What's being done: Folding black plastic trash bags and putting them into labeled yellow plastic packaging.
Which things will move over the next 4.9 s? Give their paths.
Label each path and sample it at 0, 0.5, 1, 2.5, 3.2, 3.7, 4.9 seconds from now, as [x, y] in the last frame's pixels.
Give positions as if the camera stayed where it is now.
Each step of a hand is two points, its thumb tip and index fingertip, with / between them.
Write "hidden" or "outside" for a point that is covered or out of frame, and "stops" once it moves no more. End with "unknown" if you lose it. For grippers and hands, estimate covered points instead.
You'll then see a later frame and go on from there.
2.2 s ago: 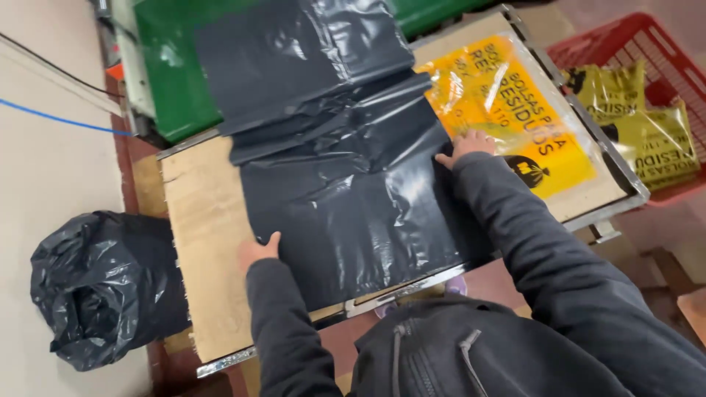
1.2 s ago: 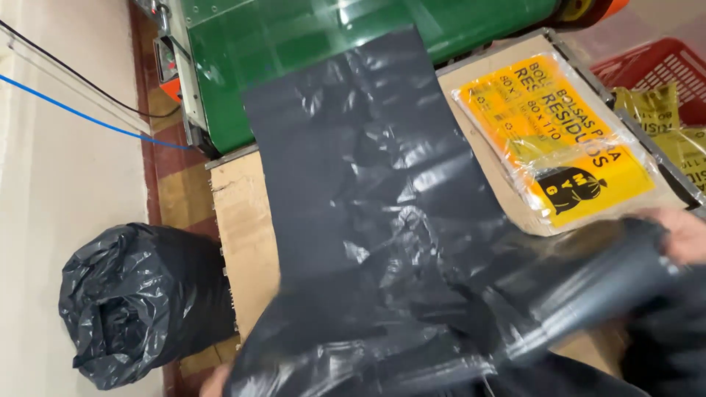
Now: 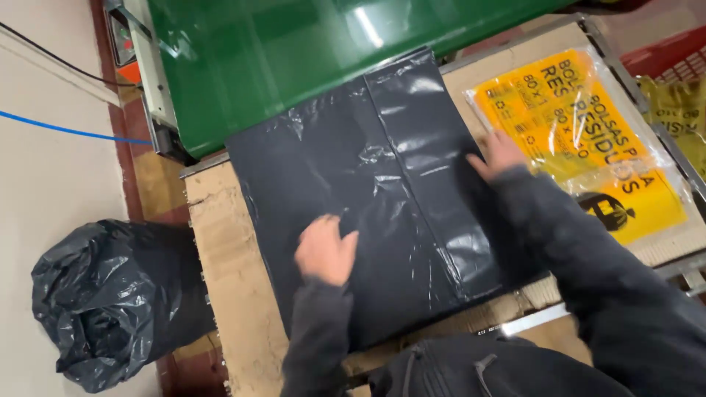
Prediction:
black plastic trash bag: [381, 198] [380, 182] [381, 219] [400, 246] [428, 237] [505, 256] [478, 229]
yellow printed packaging sleeve: [579, 143] [579, 143] [579, 143] [579, 143] [579, 143] [579, 143] [598, 272]
left hand: [352, 240]/[333, 223] [350, 155]/[352, 142] [248, 206]/[239, 199] [339, 329]/[330, 310] [378, 253]/[366, 258] [484, 234]/[474, 225] [581, 352]/[582, 335]
right hand: [472, 160]/[484, 141] [419, 82]/[427, 70] [464, 131]/[453, 128] [410, 297]/[401, 258] [468, 271]/[454, 274] [537, 248]/[563, 196] [620, 275]/[599, 255]

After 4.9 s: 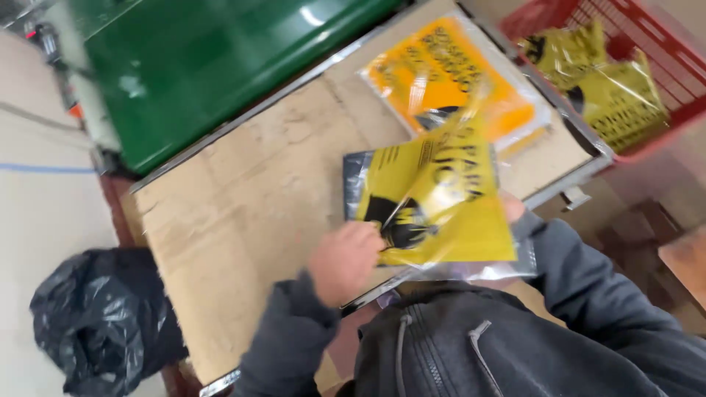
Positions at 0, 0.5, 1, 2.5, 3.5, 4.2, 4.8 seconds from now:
black plastic trash bag: [359, 185] [261, 186] [435, 163] [324, 302] hidden hidden hidden
black plastic trash bag: hidden hidden hidden [269, 133] [269, 133] [272, 125] [228, 189]
yellow printed packaging sleeve: [436, 198] [324, 174] [272, 188] [299, 260] [558, 115] [580, 64] [580, 64]
left hand: [376, 256]/[375, 241] [268, 272]/[268, 263] [302, 238]/[287, 238] [288, 352]/[278, 331] [334, 307]/[338, 308] [308, 307]/[308, 299] [294, 273]/[336, 269]
right hand: [480, 202]/[464, 189] [363, 161]/[356, 151] [474, 183]/[471, 171] [341, 255]/[347, 252] [682, 147]/[702, 141] [364, 106]/[370, 89] [334, 200]/[330, 199]

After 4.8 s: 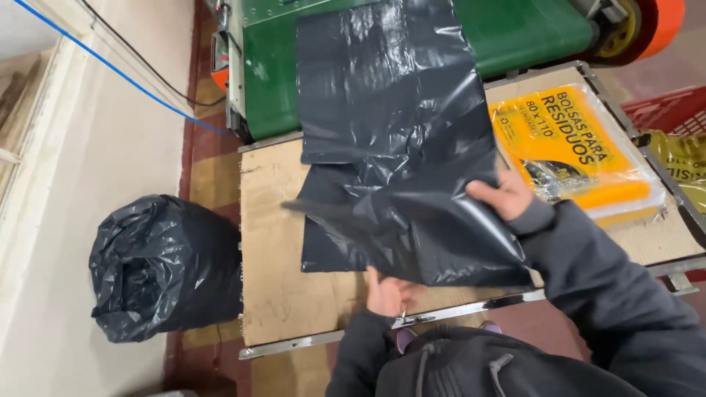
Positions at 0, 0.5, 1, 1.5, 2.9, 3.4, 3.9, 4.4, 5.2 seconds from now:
black plastic trash bag: [397, 149] [397, 212] [403, 165] [407, 156] [391, 193] [398, 202] [395, 207] [410, 212] [433, 224]
left hand: [374, 267]/[414, 277] [298, 236]/[315, 229] [302, 158]/[295, 157] [316, 258]/[306, 261] [260, 172]/[288, 177] [287, 169]/[284, 163] [316, 290]/[314, 277] [369, 259]/[346, 225] [376, 233]/[375, 248]
right hand: [469, 197]/[460, 196] [604, 310]/[569, 306] [518, 122]/[514, 121] [514, 207]/[523, 212] [481, 157]/[473, 146] [457, 128]/[456, 119] [497, 238]/[493, 224] [428, 211]/[436, 182] [453, 266]/[440, 272]

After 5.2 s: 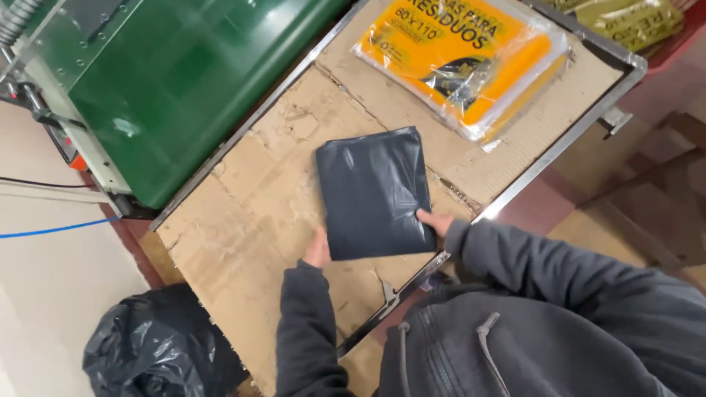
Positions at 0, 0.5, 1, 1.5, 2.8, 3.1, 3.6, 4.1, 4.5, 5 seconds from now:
black plastic trash bag: [375, 194] [397, 180] [474, 198] [491, 196] [367, 117] [451, 135] [419, 210] [371, 247] [380, 249] [459, 267]
yellow printed packaging sleeve: [455, 53] [455, 53] [455, 53] [448, 46] [317, 162] [304, 176] [290, 179] [289, 182] [322, 198] [386, 223]
left hand: [334, 226]/[341, 238] [360, 157]/[348, 157] [494, 95]/[502, 88] [488, 103]/[486, 100] [323, 260]/[319, 253] [339, 237]/[329, 239] [334, 232]/[322, 224] [304, 266]/[295, 257] [334, 291]/[322, 272] [435, 300]/[447, 293]
right hand: [417, 217]/[409, 227] [429, 156]/[432, 116] [493, 203]/[485, 199] [529, 194]/[517, 192] [386, 140]/[391, 126] [493, 149]/[489, 133] [458, 207]/[452, 199] [390, 189]/[388, 187] [390, 192]/[394, 189] [464, 278]/[433, 227]

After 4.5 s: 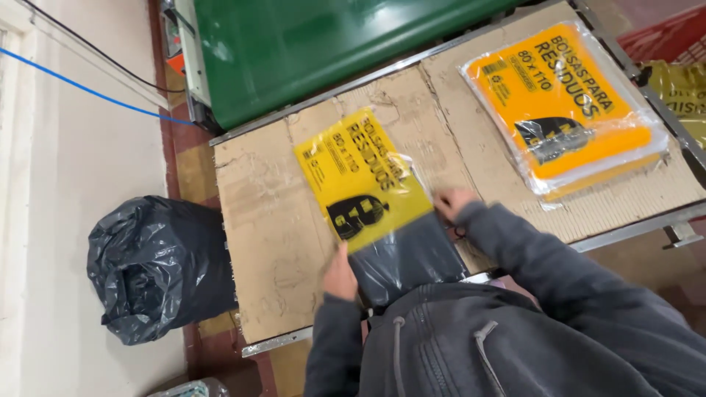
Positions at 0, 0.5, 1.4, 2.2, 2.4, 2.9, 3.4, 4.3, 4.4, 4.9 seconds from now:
black plastic trash bag: [403, 248] [493, 276] hidden hidden hidden hidden hidden hidden hidden hidden
black plastic trash bag: hidden hidden [362, 46] [386, 121] [381, 152] [390, 200] [387, 155] [380, 176] [377, 172] [391, 170]
yellow printed packaging sleeve: [364, 185] [420, 227] outside stops
left hand: [346, 265]/[344, 243] [458, 296]/[474, 292] [385, 226]/[386, 223] [373, 260]/[394, 267] [348, 253]/[387, 250] [262, 285]/[274, 265] [303, 192]/[279, 183] [316, 236]/[295, 228] [343, 190]/[324, 174] [325, 136]/[334, 132]
right hand: [434, 203]/[438, 202] [493, 287]/[487, 232] [603, 152]/[605, 148] [460, 218]/[455, 207] [446, 215]/[429, 204] [651, 271]/[600, 255] [512, 141]/[527, 137] [501, 181]/[511, 161] [464, 135]/[474, 114] [433, 72]/[443, 67]

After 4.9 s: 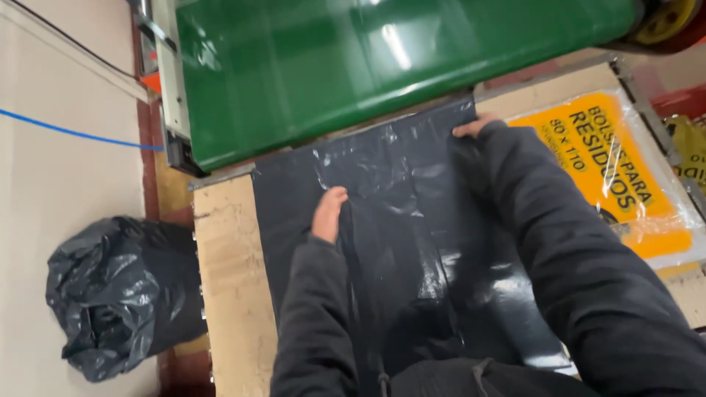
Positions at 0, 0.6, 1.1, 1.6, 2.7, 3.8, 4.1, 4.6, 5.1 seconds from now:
black plastic trash bag: [403, 243] [398, 286] [384, 292] [376, 333] [433, 294] [533, 369] [557, 368] [653, 373] [345, 306]
yellow printed packaging sleeve: [601, 176] [601, 176] [601, 176] [601, 176] [601, 176] [601, 176] [601, 197] outside [463, 311]
left hand: [331, 199]/[340, 190] [274, 230]/[256, 214] [245, 265]/[248, 254] [348, 351]/[338, 329] [372, 281]/[385, 297] [594, 277]/[601, 269] [591, 255]/[587, 249] [609, 341]/[616, 338] outside/[428, 389]
right hand: [456, 130]/[467, 123] [505, 185]/[487, 180] [500, 196]/[495, 191] [444, 328]/[444, 305] [444, 338]/[436, 339] [521, 359]/[513, 345] [547, 370]/[539, 349] [639, 361]/[622, 339] [510, 278]/[507, 249]

